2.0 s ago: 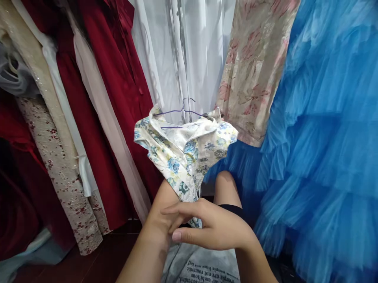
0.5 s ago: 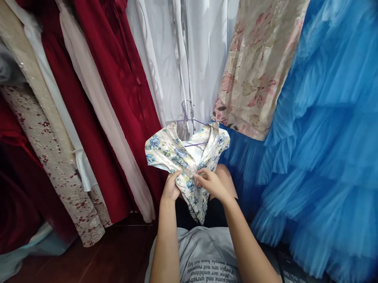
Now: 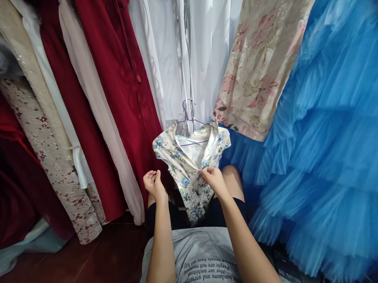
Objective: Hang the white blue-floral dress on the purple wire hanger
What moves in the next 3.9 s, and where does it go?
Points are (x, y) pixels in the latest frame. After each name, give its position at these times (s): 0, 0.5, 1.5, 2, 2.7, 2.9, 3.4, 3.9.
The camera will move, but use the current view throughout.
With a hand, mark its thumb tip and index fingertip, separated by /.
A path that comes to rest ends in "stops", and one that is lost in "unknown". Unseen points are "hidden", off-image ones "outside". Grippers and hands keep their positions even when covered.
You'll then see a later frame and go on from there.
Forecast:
white blue-floral dress: (192, 167) (194, 160) (195, 158) (191, 169) (196, 164) (194, 151) (200, 163) (186, 166)
left hand: (161, 168)/(156, 168) (199, 172)/(203, 171) (192, 117)/(193, 117) (191, 134)/(198, 129) (180, 120)/(182, 110) (155, 125)/(148, 120) (160, 149)/(160, 144) (151, 145)/(147, 146)
right hand: (201, 172)/(202, 178) (199, 171)/(202, 176) (203, 188)/(212, 186) (196, 142)/(198, 149) (198, 141)/(200, 145) (198, 148)/(201, 151) (203, 162)/(204, 167) (174, 160)/(175, 164)

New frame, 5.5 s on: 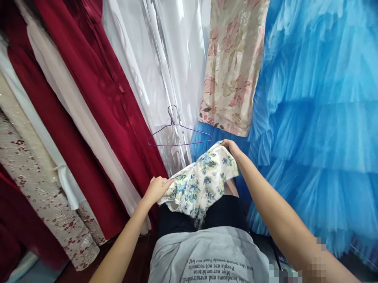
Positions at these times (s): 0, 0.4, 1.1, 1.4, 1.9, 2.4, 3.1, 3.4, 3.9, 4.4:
white blue-floral dress: (200, 182) (187, 176) (188, 167) (186, 164) (144, 207) (185, 162) (186, 168) (184, 168) (188, 164) (187, 160)
purple wire hanger: (177, 130) (177, 130) (174, 128) (170, 124) (134, 150) (191, 121) (178, 130) stops
left hand: (175, 179)/(167, 187) (159, 158)/(162, 159) (154, 135)/(153, 136) (152, 134)/(150, 139) (158, 125)/(163, 128) (153, 146)/(165, 148) (176, 177)/(172, 172) (172, 182)/(160, 177) (195, 185)/(196, 187) (197, 200)/(201, 197)
right hand: (222, 145)/(224, 148) (195, 132)/(196, 131) (202, 132)/(204, 130) (202, 117)/(202, 123) (176, 156)/(170, 134) (212, 139)/(216, 131) (190, 176)/(188, 168) (189, 182)/(191, 180) (195, 166)/(197, 167) (180, 118)/(182, 117)

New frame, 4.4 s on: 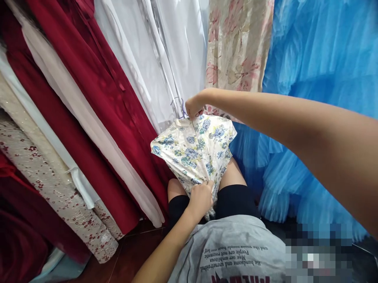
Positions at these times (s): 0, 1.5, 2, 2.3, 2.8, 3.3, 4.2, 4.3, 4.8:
white blue-floral dress: (195, 153) (199, 155) (204, 159) (209, 177) (228, 181) (226, 153) (188, 159) (188, 159) (193, 160)
purple wire hanger: (180, 112) (180, 112) (180, 112) (180, 112) (180, 112) (180, 112) (179, 123) stops
right hand: (185, 111)/(187, 110) (193, 149)/(186, 149) (204, 180)/(199, 180) (192, 166)/(195, 163) (223, 156)/(219, 158) (232, 111)/(237, 113) (196, 120)/(204, 123) (195, 120)/(206, 123) (197, 120)/(202, 125)

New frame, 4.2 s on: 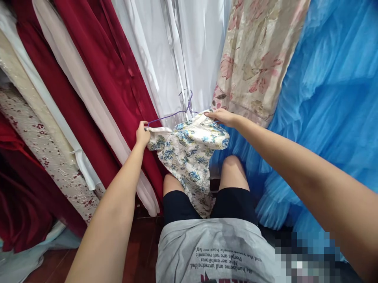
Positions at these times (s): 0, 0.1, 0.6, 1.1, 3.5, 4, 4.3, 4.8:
white blue-floral dress: (190, 153) (189, 153) (195, 154) (196, 158) (186, 144) (193, 161) (191, 162) (194, 160)
left hand: (148, 133)/(149, 123) (147, 127)/(150, 120) (157, 124)/(163, 120) (169, 117)/(173, 112) unknown
right hand: (203, 114)/(211, 118) (202, 114)/(213, 119) (204, 114)/(209, 120) (211, 128)/(213, 123) (206, 157)/(194, 148) (202, 157)/(196, 150) (199, 169)/(200, 166) (198, 170)/(200, 172)

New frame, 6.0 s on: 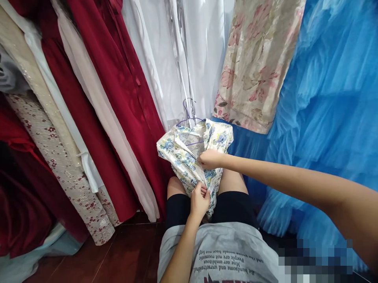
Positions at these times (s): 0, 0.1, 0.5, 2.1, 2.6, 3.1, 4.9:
white blue-floral dress: (196, 164) (196, 162) (196, 162) (200, 158) (195, 152) (204, 171) (196, 166)
left hand: (208, 190)/(206, 191) (210, 190)/(208, 191) (211, 191)/(209, 192) (193, 122)/(193, 126) (162, 122)/(164, 121) (174, 162)/(173, 164) (164, 167)/(158, 168)
right hand: (203, 165)/(204, 164) (203, 168)/(203, 163) (203, 165)/(204, 165) (199, 120)/(199, 122) (205, 144)/(203, 144) unknown

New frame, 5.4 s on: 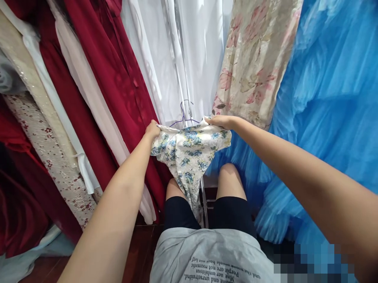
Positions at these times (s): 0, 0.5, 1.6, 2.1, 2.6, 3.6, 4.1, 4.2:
white blue-floral dress: (189, 153) (198, 164) (149, 178) (186, 153) (192, 164) (196, 165) stops
purple wire hanger: (184, 122) (190, 123) (150, 124) (199, 108) (188, 124) stops
left hand: (160, 128)/(159, 125) (172, 131)/(171, 130) (171, 105)/(164, 113) (158, 116)/(168, 126) (171, 148)/(173, 146) (176, 169)/(167, 161) (201, 183)/(201, 187) (200, 185)/(199, 190)
right hand: (200, 121)/(206, 126) (209, 131)/(218, 131) (178, 139)/(177, 109) (213, 130)/(219, 122) (212, 140)/(212, 122) (199, 182)/(200, 182) (198, 178)/(200, 181) (198, 173)/(200, 175)

